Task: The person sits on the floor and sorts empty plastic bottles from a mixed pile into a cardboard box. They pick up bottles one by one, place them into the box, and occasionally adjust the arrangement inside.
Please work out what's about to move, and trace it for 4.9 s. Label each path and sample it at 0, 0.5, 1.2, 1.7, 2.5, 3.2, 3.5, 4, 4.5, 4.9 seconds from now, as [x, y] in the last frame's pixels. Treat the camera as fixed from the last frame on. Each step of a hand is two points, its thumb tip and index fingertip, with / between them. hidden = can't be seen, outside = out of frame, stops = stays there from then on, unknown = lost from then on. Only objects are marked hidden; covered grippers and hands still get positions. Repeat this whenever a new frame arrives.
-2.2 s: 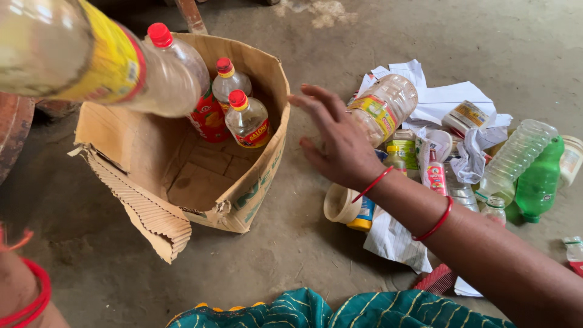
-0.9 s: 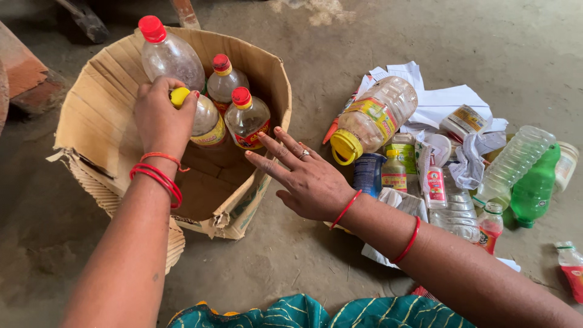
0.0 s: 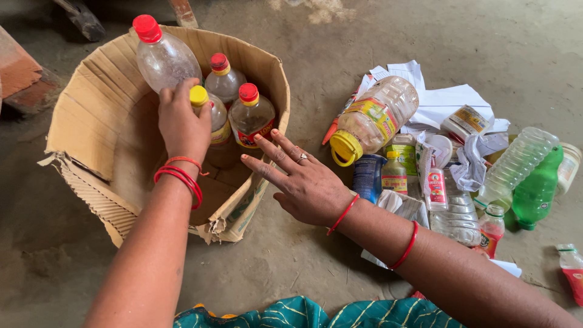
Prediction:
yellow-capped bottle with yellow label: [214, 124] [218, 123] [218, 120] [210, 123] [203, 117] [208, 116] [203, 117] [200, 119] [204, 121] [209, 117]
left hand: [209, 105]/[196, 80] [211, 108]/[201, 79] [210, 103]/[202, 79] [206, 111]/[180, 70] [220, 128]/[175, 105] [226, 126]/[184, 109] [225, 130]/[174, 108] [223, 133]/[168, 108] [205, 136]/[143, 98] [241, 117]/[193, 56]
right hand: [281, 194]/[245, 158] [283, 195]/[248, 158] [281, 199]/[248, 158] [282, 197]/[249, 158] [283, 194]/[249, 157] [283, 196]/[250, 157] [285, 194]/[251, 157] [284, 195]/[251, 157] [284, 195]/[249, 156] [298, 191]/[267, 147]

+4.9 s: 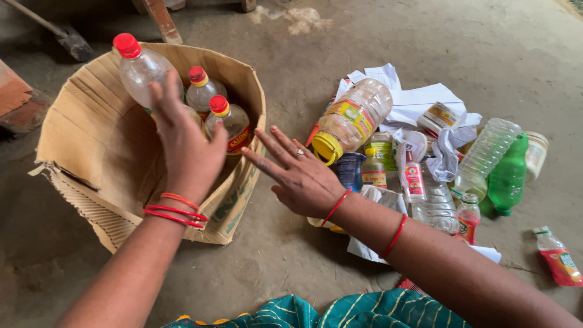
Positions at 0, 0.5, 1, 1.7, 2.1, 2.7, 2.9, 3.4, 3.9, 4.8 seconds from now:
white-capped clear water bottle: [435, 202] [435, 202] [435, 202] [435, 202] [435, 202] [426, 194] [428, 198] [451, 198] [471, 190] [401, 153]
left hand: [219, 124]/[168, 70] [329, 150]/[323, 99] [407, 184]/[406, 157] [399, 187]/[396, 172] [389, 184]/[386, 171] [382, 180]/[378, 170] [378, 182]/[373, 171] [370, 179]/[364, 169] [371, 176]/[364, 167] [319, 80]/[294, 74]
right hand: [278, 190]/[245, 150] [359, 173]/[345, 136] [420, 181]/[413, 164] [413, 219]/[427, 183] [406, 220]/[435, 179] [401, 216]/[441, 190] [406, 215]/[444, 193] [439, 201]/[438, 206] [459, 200]/[444, 204] [395, 237]/[400, 163]

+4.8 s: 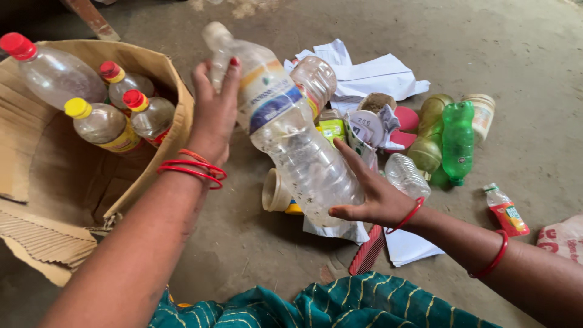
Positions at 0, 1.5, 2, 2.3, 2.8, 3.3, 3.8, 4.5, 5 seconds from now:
white-capped clear water bottle: [287, 128] outside outside [45, 133] [67, 137] [81, 136] [76, 138] [79, 134] [74, 136]
left hand: [234, 62]/[218, 58] outside outside outside [35, 120]/outside [83, 129]/[19, 115] [75, 134]/[1, 137] [80, 142]/[53, 152] [84, 136]/[44, 156]
right hand: [334, 215]/[338, 140] [182, 213]/[136, 158] [193, 214]/[146, 172] stops

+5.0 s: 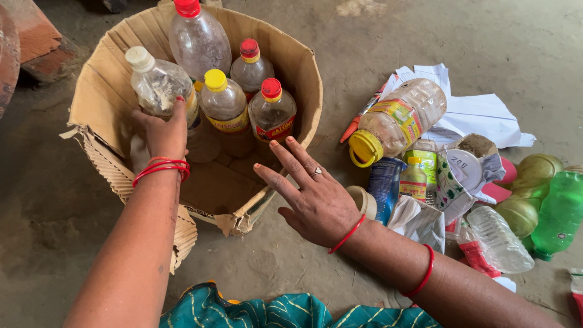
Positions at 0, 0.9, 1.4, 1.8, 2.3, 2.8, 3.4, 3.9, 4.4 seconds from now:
left hand: [183, 102]/[137, 110] [205, 130]/[158, 138] [204, 131]/[169, 124] [205, 129]/[163, 126] [199, 126]/[147, 122] [190, 113]/[126, 101] [186, 100]/[122, 81] [178, 93]/[101, 77] [147, 72]/[126, 69]

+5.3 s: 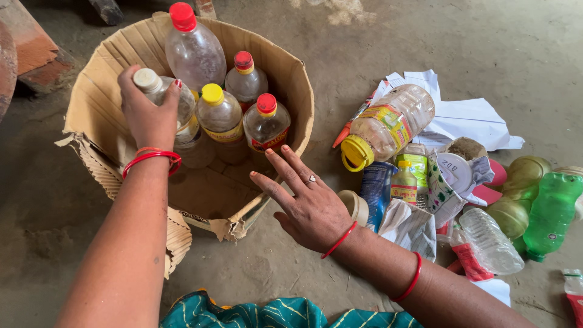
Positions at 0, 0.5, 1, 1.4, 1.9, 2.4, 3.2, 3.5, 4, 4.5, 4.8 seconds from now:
left hand: [178, 86]/[138, 68] [166, 79]/[101, 54] [159, 66]/[110, 31] [169, 62]/[131, 32] [263, 77]/[237, 43] [389, 153]/[382, 114] [441, 223]/[442, 186] [426, 219]/[427, 188] [406, 211]/[406, 182] [400, 205]/[401, 177] [397, 204]/[398, 176]

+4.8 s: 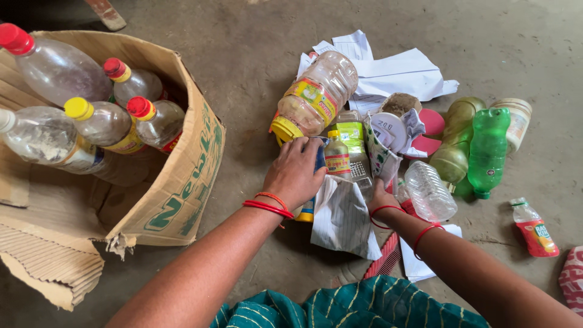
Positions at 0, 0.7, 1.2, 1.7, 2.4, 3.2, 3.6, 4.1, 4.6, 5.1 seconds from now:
green-capped clear bottle with green label: [352, 141] [364, 150] [382, 140] [392, 115] [334, 138] [134, 42] [34, 84] [84, 152] [106, 175] [106, 194]
left hand: [324, 170]/[319, 142] [322, 178]/[317, 145] [317, 179]/[311, 146] [319, 174]/[311, 138] [356, 169]/[337, 92] [115, 38]/outside outside [82, 138]/[4, 112] [120, 169]/[61, 142] [115, 192]/[71, 155]
right hand: [359, 198]/[380, 178] [383, 171]/[396, 140] [401, 120]/[414, 112] [422, 78]/[435, 69] [357, 127]/[365, 100] [325, 108]/[330, 38] [224, 181]/[202, 131] [207, 205]/[169, 159] [218, 207]/[177, 167] unknown

